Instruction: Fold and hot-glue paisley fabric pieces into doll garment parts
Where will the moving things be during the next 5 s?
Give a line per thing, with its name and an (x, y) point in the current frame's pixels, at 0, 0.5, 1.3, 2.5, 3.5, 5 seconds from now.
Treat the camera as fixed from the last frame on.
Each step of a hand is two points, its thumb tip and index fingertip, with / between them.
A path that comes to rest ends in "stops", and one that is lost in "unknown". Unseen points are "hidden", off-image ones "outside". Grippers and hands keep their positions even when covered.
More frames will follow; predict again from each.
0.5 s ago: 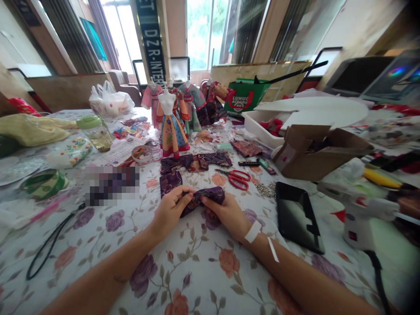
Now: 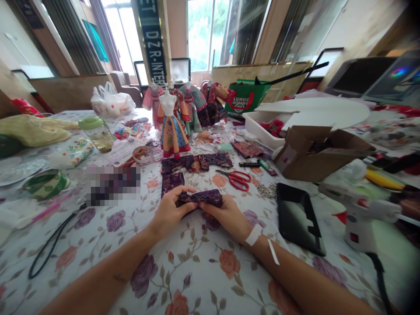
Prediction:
purple paisley fabric piece: (203, 198) (204, 199) (204, 199) (204, 198) (213, 186) (174, 189)
left hand: (196, 204)/(195, 192) (195, 206)/(195, 198) (194, 204)/(190, 197) (195, 203)/(195, 196) (202, 191)/(201, 187) (224, 241)/(230, 233)
right hand: (199, 202)/(207, 212) (197, 205)/(207, 212) (196, 204)/(206, 213) (198, 201)/(206, 212) (206, 188)/(212, 197) (287, 224)/(322, 217)

